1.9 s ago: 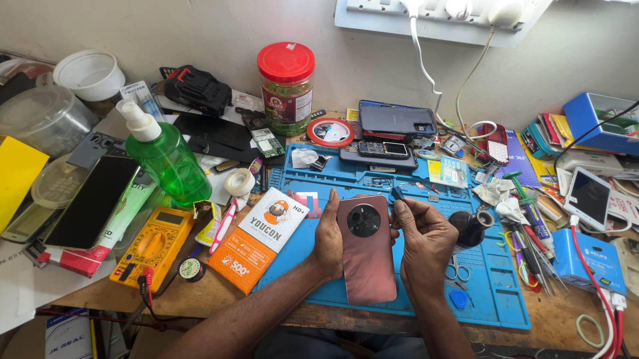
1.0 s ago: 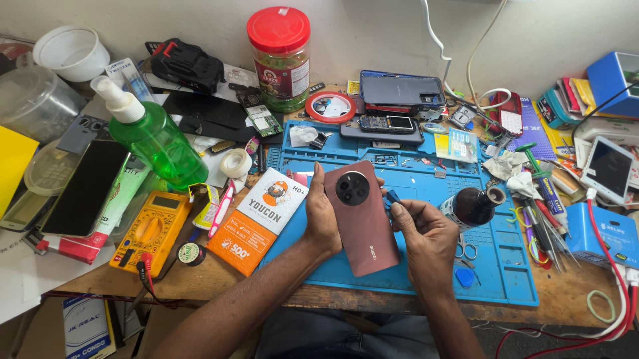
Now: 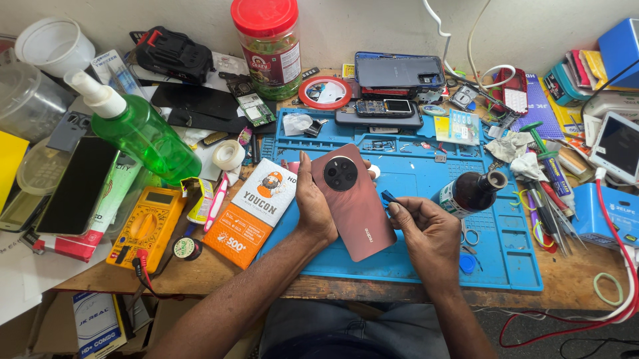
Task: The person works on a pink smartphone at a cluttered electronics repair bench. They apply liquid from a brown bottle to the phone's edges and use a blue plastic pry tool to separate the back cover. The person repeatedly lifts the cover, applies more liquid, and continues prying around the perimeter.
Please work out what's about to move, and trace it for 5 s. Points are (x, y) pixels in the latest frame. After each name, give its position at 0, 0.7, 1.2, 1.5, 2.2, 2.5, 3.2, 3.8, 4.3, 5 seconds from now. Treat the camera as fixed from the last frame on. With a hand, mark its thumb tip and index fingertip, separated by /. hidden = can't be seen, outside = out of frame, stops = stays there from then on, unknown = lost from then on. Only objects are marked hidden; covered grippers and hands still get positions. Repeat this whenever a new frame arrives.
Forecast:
pink smartphone: (353, 202) (351, 202) (348, 202) (347, 196) (342, 190) (341, 187) (358, 166) (371, 185) (376, 184) (376, 185)
blue plastic pry tool: (389, 197) (388, 204) (390, 208) (395, 221) (384, 233) (393, 213) (421, 155) (397, 158) (400, 154) (397, 159)
left hand: (300, 156)/(356, 157) (299, 157)/(350, 157) (296, 155)/(349, 154) (291, 153)/(345, 147) (277, 158)/(324, 135) (274, 159)/(319, 134) (327, 181)/(328, 149) (366, 184)/(373, 158) (373, 172)/(377, 157) (384, 165)/(379, 158)
right hand: (394, 208)/(392, 202) (393, 212)/(392, 208) (394, 218)/(392, 213) (399, 230)/(396, 234) (377, 235)/(375, 239) (371, 243)/(370, 252) (417, 169)/(415, 173) (406, 173)/(406, 158) (408, 166)/(412, 155) (406, 173)/(407, 162)

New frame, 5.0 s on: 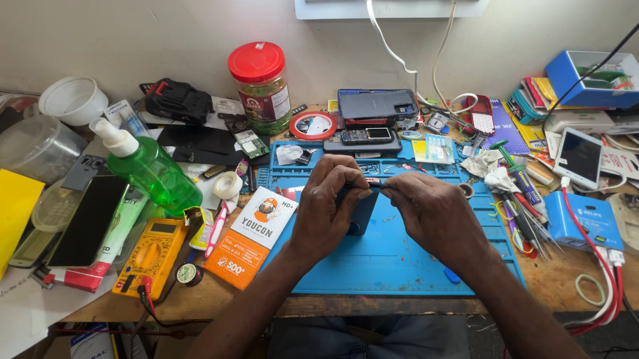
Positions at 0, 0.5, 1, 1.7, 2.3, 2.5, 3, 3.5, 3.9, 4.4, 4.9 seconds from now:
pink smartphone: (361, 209) (364, 210) (366, 216) (366, 219) (364, 213) (365, 213) (353, 238) (362, 252) (361, 255) stops
blue plastic pry tool: (379, 185) (386, 220) (391, 199) (383, 210) (400, 203) (396, 209) (395, 200) (385, 216) (390, 218) (393, 225) (393, 226)
brown bottle: (465, 190) (465, 190) (465, 190) (465, 190) (465, 190) (465, 190) (465, 190) (443, 206) (440, 203) (417, 205) (414, 204)
left hand: (367, 191)/(362, 185) (367, 193)/(362, 184) (373, 212)/(365, 200) (375, 218)/(361, 208) (366, 217)/(371, 197) (366, 215)/(372, 198) (379, 198)/(363, 188) (372, 203)/(368, 201) (369, 205)/(373, 205) stops
right hand: (389, 198)/(389, 187) (391, 231)/(389, 221) (396, 206)/(396, 200) (384, 221)/(389, 213) (397, 211)/(393, 204) (396, 220)/(394, 209) (388, 209)/(390, 217) (440, 216)/(473, 179) (429, 226)/(436, 179) (434, 225)/(414, 184) (431, 219)/(409, 183)

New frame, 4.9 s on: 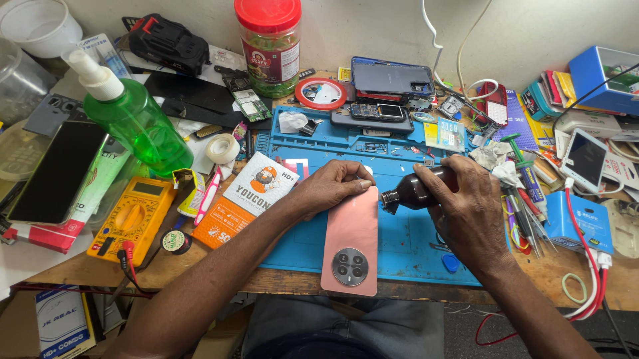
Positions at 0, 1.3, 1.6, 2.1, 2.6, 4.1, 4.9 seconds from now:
brown bottle: (420, 188) (421, 188) (423, 188) (424, 188) (423, 187) (423, 184) (455, 172)
right hand: (431, 205)/(418, 166) (435, 199)/(418, 169) (435, 199)/(420, 169) (436, 196)/(417, 170) (435, 194)/(417, 170) (439, 190)/(419, 167) (429, 191)/(460, 154)

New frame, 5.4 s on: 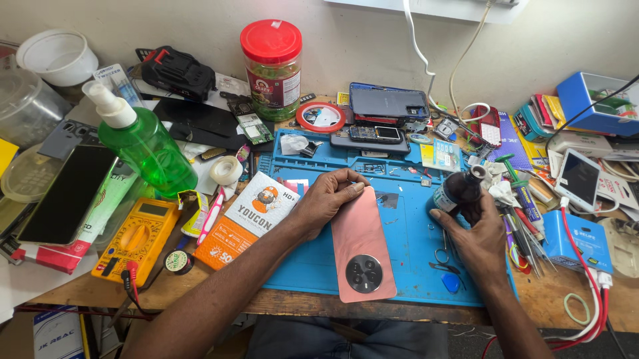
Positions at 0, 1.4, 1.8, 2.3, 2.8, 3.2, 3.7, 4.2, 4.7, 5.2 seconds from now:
pink smartphone: (361, 243) (376, 216) (385, 220) (384, 221) (382, 219) (382, 223) (378, 235) (379, 235) (377, 233) (376, 230)
blue plastic pry tool: (387, 200) (407, 187) (402, 202) (396, 214) (393, 229) (411, 231) hidden hidden hidden hidden
left hand: (362, 186)/(369, 189) (387, 200)/(402, 172) (390, 214)/(399, 187) (391, 219)/(393, 203) (388, 218)/(391, 206) (382, 249)/(371, 235) (360, 272)/(369, 258) (371, 270)/(363, 260) (371, 266)/(369, 255) (369, 263)/(365, 257)
right hand: (433, 212)/(456, 186) (400, 196)/(396, 188) (397, 208)/(397, 202) (390, 221)/(391, 215) (383, 233)/(387, 227) (404, 238)/(400, 230) (398, 251)/(396, 239) (386, 249)/(389, 242) (382, 250)/(387, 245) (378, 250)/(381, 246)

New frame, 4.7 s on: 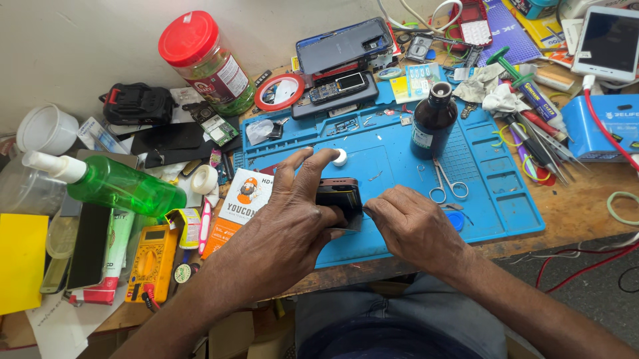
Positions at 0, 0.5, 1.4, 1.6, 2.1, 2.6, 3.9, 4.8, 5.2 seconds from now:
pink smartphone: (340, 203) (339, 201) (330, 192) (330, 192) (335, 194) (342, 192) (326, 186) (329, 211) (333, 210)
blue plastic pry tool: hidden hidden (378, 189) (372, 190) (369, 199) (372, 200) (385, 191) (366, 176) (362, 185)
left hand: (339, 241)/(339, 229) (337, 238)/(335, 231) (325, 200)/(327, 192) (326, 200)/(328, 193) (336, 203)/(335, 197) (343, 206)/(338, 203) (306, 179)/(313, 178) (326, 227)/(313, 193) (334, 223)/(319, 195)
right hand: (369, 214)/(372, 208) (370, 214)/(371, 209) (386, 198)/(379, 186) (375, 199)/(373, 193) (367, 205)/(369, 197) (370, 206)/(373, 200) (383, 204)/(387, 195) (368, 184)/(373, 183) (368, 189)/(366, 183)

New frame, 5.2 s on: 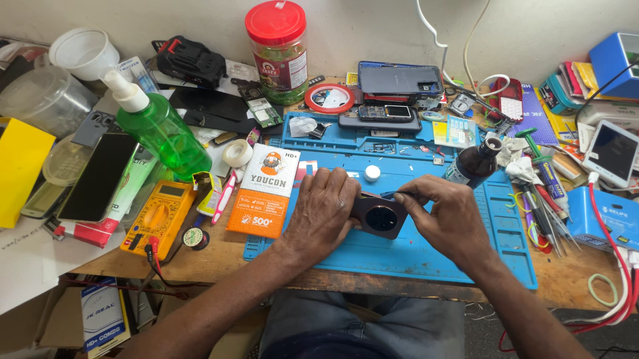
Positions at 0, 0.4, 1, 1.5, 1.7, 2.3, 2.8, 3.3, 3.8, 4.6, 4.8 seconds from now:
blue plastic pry tool: (393, 195) (399, 191) (378, 196) (372, 199) hidden hidden hidden hidden (386, 205) (426, 199) (418, 192)
left hand: (355, 223)/(355, 193) (357, 221)/(356, 196) (346, 209)/(354, 200) (352, 215)/(354, 198) (352, 212)/(354, 197) (355, 217)/(352, 204) (362, 214)/(361, 203) (360, 209)/(362, 203) (363, 207)/(364, 201) (369, 211)/(364, 190) (357, 245)/(366, 184)
right hand: (399, 200)/(397, 195) (408, 194)/(409, 187) (384, 200)/(387, 196) (378, 204)/(382, 198) (376, 201)/(387, 202) (383, 215)/(390, 210) (392, 214)/(391, 210) (397, 212)/(399, 209) (403, 213)/(408, 211) (423, 214)/(437, 214) (425, 198)/(421, 198)

